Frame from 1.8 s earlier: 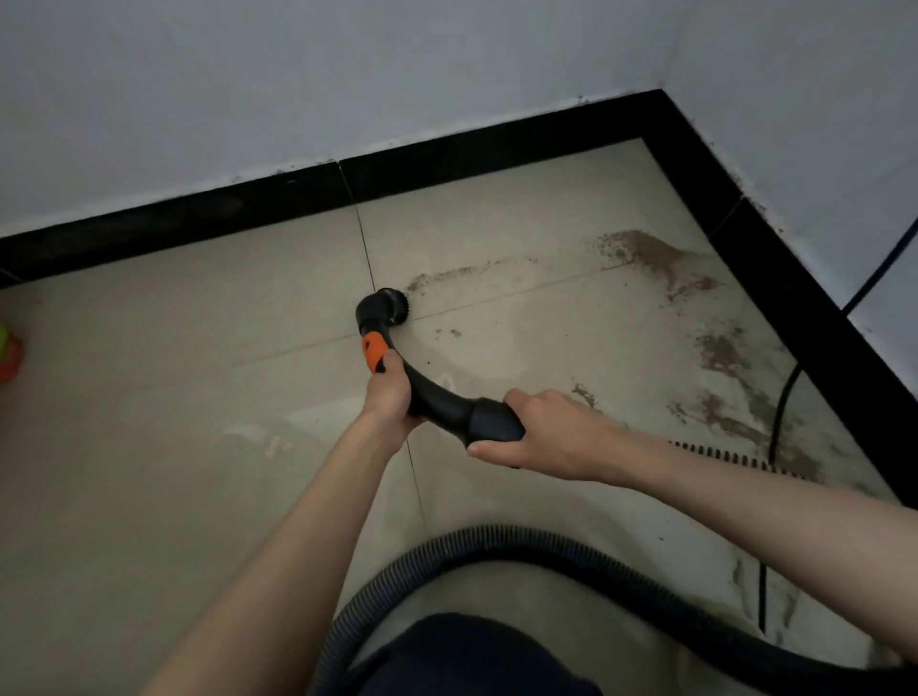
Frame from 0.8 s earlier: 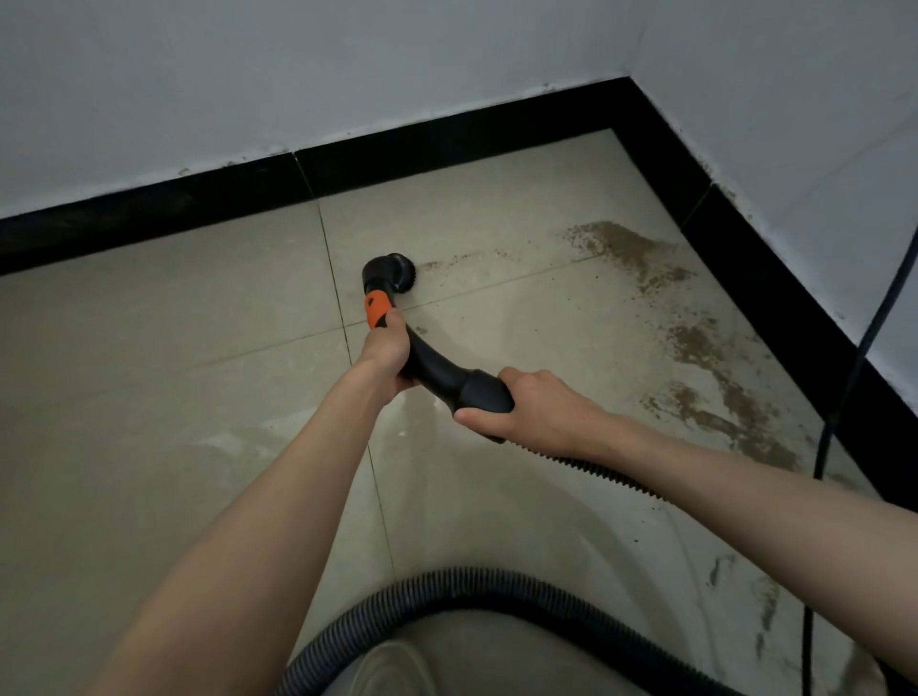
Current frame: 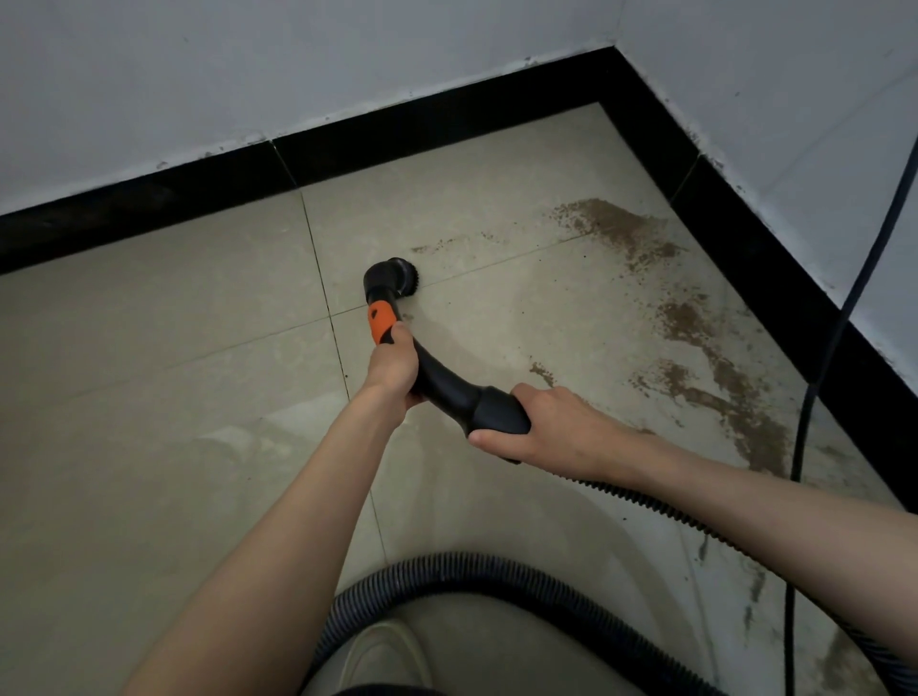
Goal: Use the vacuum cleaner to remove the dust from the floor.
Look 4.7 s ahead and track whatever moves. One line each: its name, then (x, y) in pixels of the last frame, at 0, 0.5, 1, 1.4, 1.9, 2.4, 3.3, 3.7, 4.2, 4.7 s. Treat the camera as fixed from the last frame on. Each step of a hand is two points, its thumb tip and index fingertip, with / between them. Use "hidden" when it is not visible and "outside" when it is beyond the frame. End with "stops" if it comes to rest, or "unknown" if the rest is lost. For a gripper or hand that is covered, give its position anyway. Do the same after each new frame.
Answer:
black and orange vacuum wand with brush nozzle and hose: (427, 373) (444, 324) (470, 330) (482, 314) (508, 317) (557, 311) (602, 276) (638, 266) (643, 223) (633, 193)
left hand: (402, 329)/(406, 348) (426, 280)/(428, 300) (451, 286)/(451, 305) (466, 266)/(468, 290) (492, 273)/(491, 293) (539, 264)/(537, 286) (585, 228)/(585, 253) (624, 219)/(621, 240) (637, 184)/(620, 204) (630, 155)/(604, 176)
right hand: (466, 433)/(509, 421) (476, 374)/(516, 378) (506, 382)/(545, 384) (511, 365)/(546, 369) (542, 369)/(577, 376) (590, 364)/(620, 373) (625, 323)/(654, 340) (650, 315)/(689, 337) (642, 259)/(660, 283) (633, 213)/(646, 238)

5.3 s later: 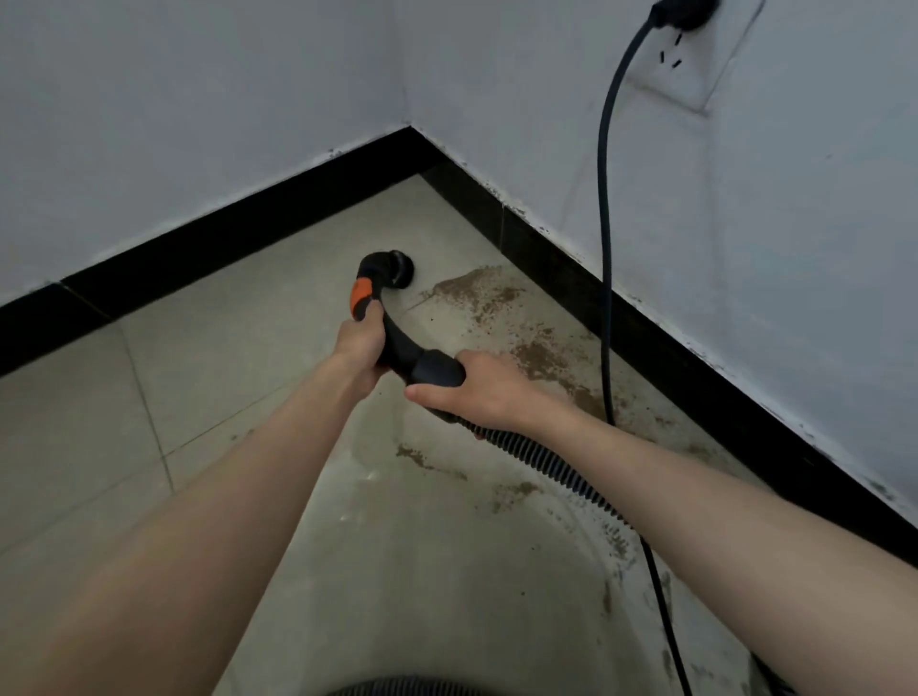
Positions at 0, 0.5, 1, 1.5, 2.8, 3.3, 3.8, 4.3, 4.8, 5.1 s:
black and orange vacuum wand with brush nozzle and hose: (394, 344) (416, 381) (476, 345) (513, 335) (208, 632) (235, 572) (242, 657) (337, 573) (361, 449) (350, 324)
left hand: (377, 303)/(377, 321) (394, 338)/(399, 351) (462, 301)/(462, 320) (501, 290)/(493, 311) (174, 571)/(192, 578) (225, 513)/(242, 525) (208, 597)/(225, 606) (308, 518)/(317, 523) (346, 407)/(353, 414) (332, 289)/(358, 324)
right hand: (402, 388)/(446, 384) (427, 427)/(471, 425) (487, 384)/(525, 387) (522, 374)/(560, 385) outside/(328, 642) (305, 655)/(363, 602) outside/(373, 664) (411, 654)/(458, 607) (392, 513)/(433, 497) (370, 389)/(422, 384)

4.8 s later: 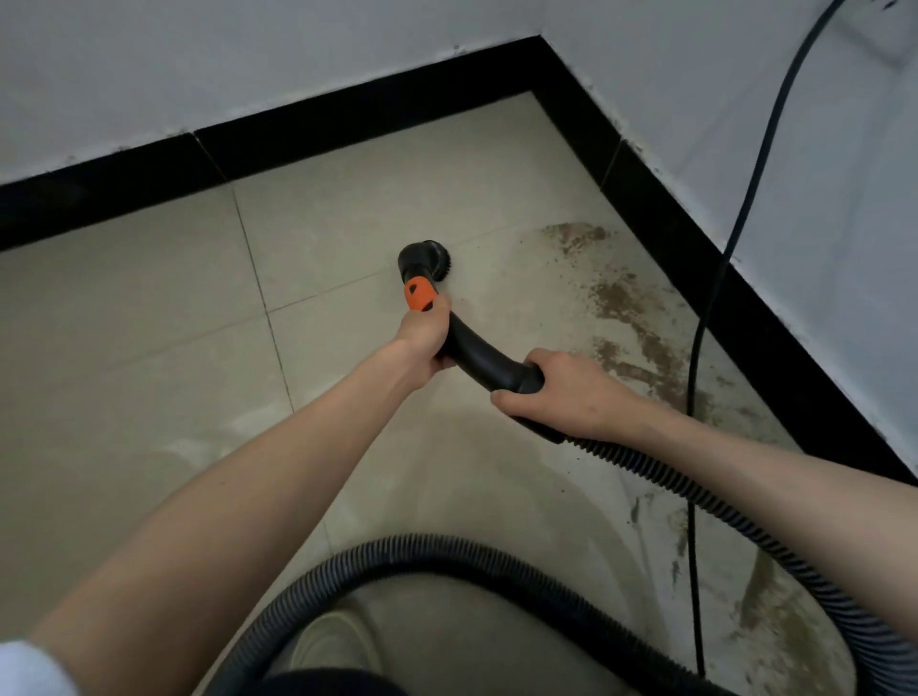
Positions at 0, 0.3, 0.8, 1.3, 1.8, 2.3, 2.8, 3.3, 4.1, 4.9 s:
black and orange vacuum wand with brush nozzle and hose: (459, 337) (496, 215) hidden hidden hidden hidden outside (455, 29) (425, 243) (475, 237)
left hand: (448, 300)/(448, 309) (483, 181)/(493, 220) unknown
right hand: (488, 391)/(519, 389) (517, 272)/(552, 282) unknown

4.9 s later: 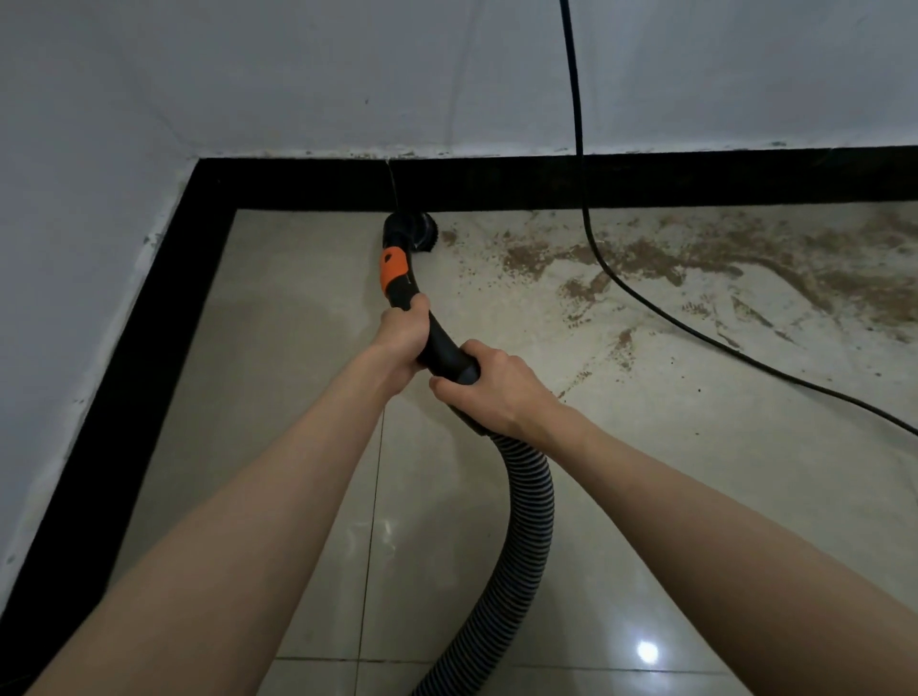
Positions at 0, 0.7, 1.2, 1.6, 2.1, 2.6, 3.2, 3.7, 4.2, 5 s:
black and orange vacuum wand with brush nozzle and hose: (432, 334) (473, 338) (552, 323) (624, 327) (661, 317) (481, 355) (502, 351) (606, 344) (666, 333) (454, 410)
left hand: (422, 298)/(419, 314) (456, 297)/(451, 314) (547, 297)/(535, 312) (622, 292)/(601, 306) (670, 282)/(643, 298) (461, 312)/(452, 329) (491, 318)/(482, 334) (606, 312)/(581, 324) (676, 306)/(647, 322) (437, 366)/(439, 380)
right hand: (432, 379)/(453, 372) (477, 379)/(495, 370) (560, 383)/(575, 375) (621, 380)/(633, 373) (649, 369)/(663, 369) (497, 409)/(511, 386) (515, 409)/(530, 396) (609, 408)/(621, 402) (656, 398)/(671, 402) (472, 468)/(485, 447)

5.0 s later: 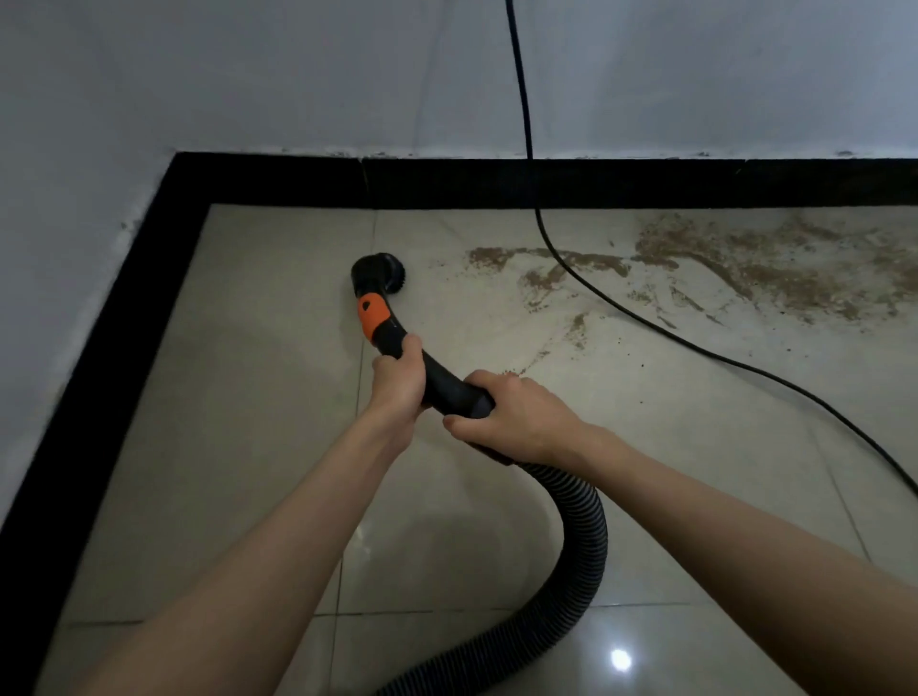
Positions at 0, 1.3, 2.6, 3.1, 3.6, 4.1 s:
black and orange vacuum wand with brush nozzle and hose: (426, 373) (501, 398) (550, 495) (575, 462) (602, 426) (515, 427)
left hand: (411, 336)/(412, 352) (494, 354)/(495, 377) (517, 422)/(543, 456) (554, 392)/(575, 432) (587, 360)/(604, 399) (492, 367)/(514, 398)
right hand: (442, 417)/(454, 402) (516, 454)/(539, 444) (552, 515)/(570, 569) (570, 489)/(594, 532) (588, 440)/(617, 480) (509, 452)/(549, 475)

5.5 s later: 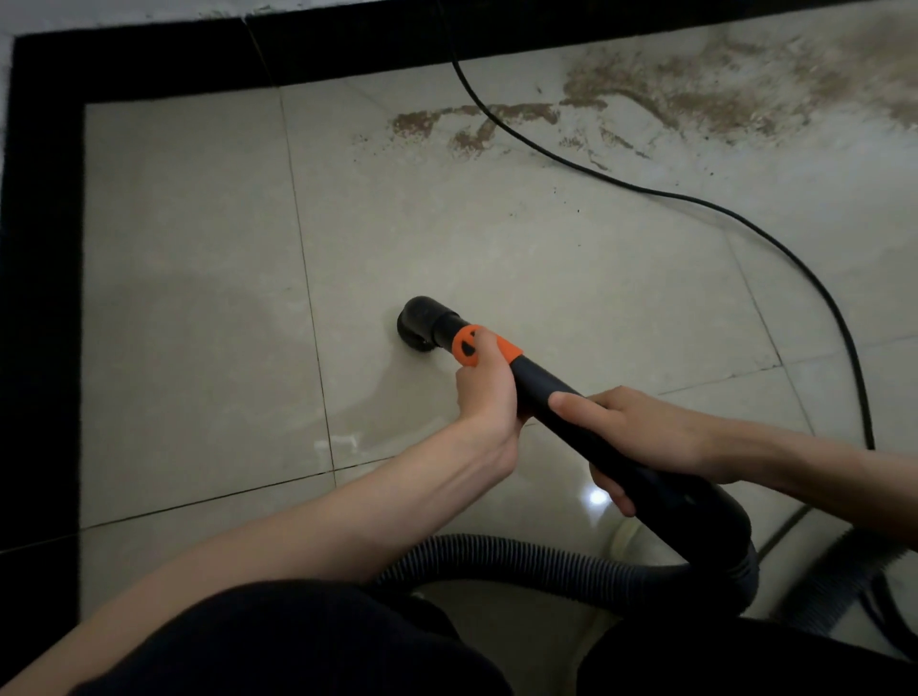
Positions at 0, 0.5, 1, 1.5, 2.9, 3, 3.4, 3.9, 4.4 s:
black and orange vacuum wand with brush nozzle and hose: (538, 387) (500, 361) (432, 269) (385, 193) (525, 160) (537, 159) (543, 148) (536, 117) (522, 131)
left hand: (488, 328)/(516, 354) (461, 306)/(486, 335) (403, 223)/(434, 252) (349, 136)/(382, 168) (506, 105)/(534, 144) (518, 105)/(545, 145) (524, 89)/(549, 131) (520, 61)/(541, 98) (506, 75)/(526, 108)
right hand: (544, 398)/(577, 461) (502, 372)/(535, 419) (427, 279)/(472, 310) (391, 210)/(429, 247) (522, 179)/(544, 221) (533, 178)/(553, 220) (534, 159)/(550, 204) (525, 125)/(538, 170) (511, 142)/(528, 184)

